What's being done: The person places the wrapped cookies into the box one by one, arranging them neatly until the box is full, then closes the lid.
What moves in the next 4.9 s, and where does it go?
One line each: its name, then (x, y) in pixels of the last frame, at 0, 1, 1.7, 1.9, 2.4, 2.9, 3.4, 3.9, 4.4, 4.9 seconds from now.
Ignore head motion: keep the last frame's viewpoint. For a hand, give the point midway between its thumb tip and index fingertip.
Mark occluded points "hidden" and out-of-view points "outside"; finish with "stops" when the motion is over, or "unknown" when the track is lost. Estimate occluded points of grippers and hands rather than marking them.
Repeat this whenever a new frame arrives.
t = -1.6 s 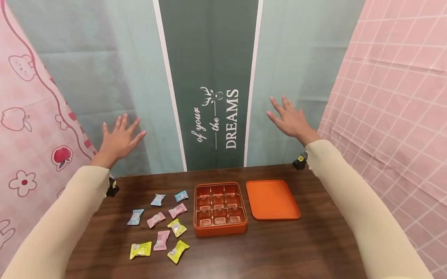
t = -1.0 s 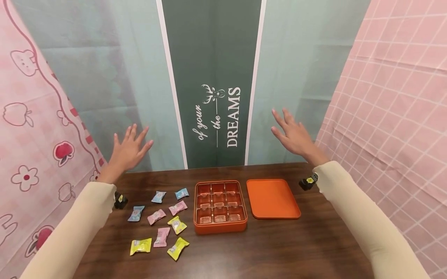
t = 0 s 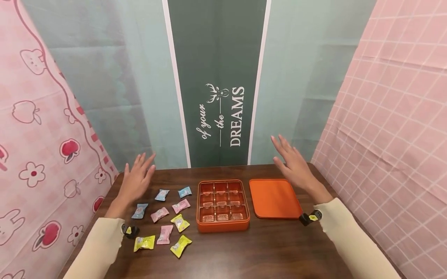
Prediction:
left hand: (156, 161) (162, 182) (168, 189) (173, 192) (176, 200) (180, 200) (182, 203) (185, 206) stops
right hand: (278, 148) (269, 175) (259, 181) (256, 184) (250, 192) (247, 197) stops

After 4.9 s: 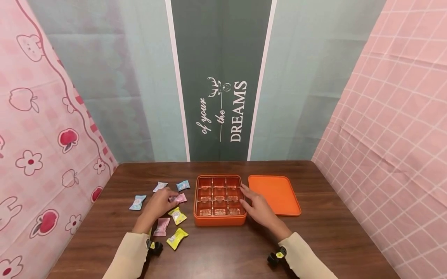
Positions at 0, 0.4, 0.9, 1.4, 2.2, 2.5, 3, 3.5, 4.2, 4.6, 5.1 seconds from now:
pink wrapped cookie: (179, 198) (179, 196) (181, 194) (183, 193) (191, 186) (194, 184) (199, 183) (203, 183) stops
left hand: (181, 202) (181, 200) (183, 198) (186, 196) (193, 189) (197, 187) (202, 186) (205, 184) (207, 185) stops

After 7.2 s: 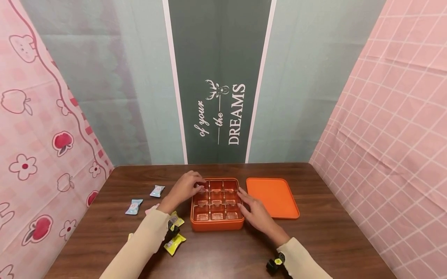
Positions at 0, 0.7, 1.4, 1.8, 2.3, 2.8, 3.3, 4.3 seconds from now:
left hand: (207, 186) (196, 186) (188, 186) (184, 191) (185, 192) (184, 193) (186, 193) (188, 190)

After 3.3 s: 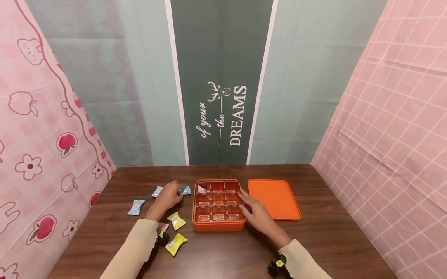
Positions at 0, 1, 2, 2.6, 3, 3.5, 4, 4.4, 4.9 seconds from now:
blue wrapped cookie: (184, 191) (186, 188) (193, 187) (198, 192) (200, 195) (202, 198) (204, 201) stops
left hand: (187, 193) (190, 191) (195, 190) (201, 196) (203, 199) (205, 202) (209, 204) stops

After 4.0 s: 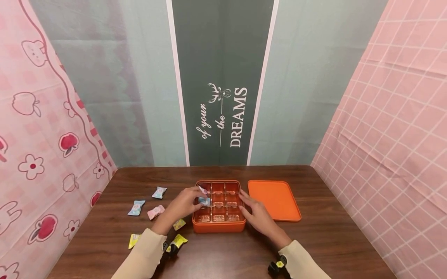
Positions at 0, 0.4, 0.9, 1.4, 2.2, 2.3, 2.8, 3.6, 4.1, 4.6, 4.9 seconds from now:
left hand: (209, 204) (212, 205) (211, 205) (205, 200) (191, 196) (189, 195) (179, 191) (168, 190) (159, 185) stops

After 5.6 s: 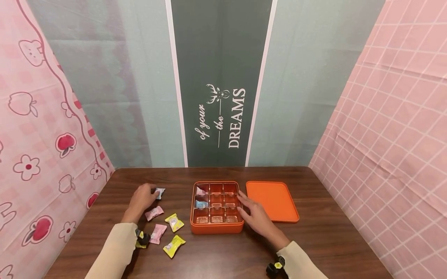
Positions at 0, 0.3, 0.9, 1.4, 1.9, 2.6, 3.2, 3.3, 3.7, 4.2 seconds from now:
blue wrapped cookie: (159, 193) (160, 192) (160, 194) (161, 195) (165, 193) (173, 189) (180, 188) (182, 189) (191, 192) (199, 195)
left hand: (159, 192) (163, 195) (162, 196) (163, 198) (166, 196) (174, 192) (181, 191) (183, 193) (191, 196) (199, 199)

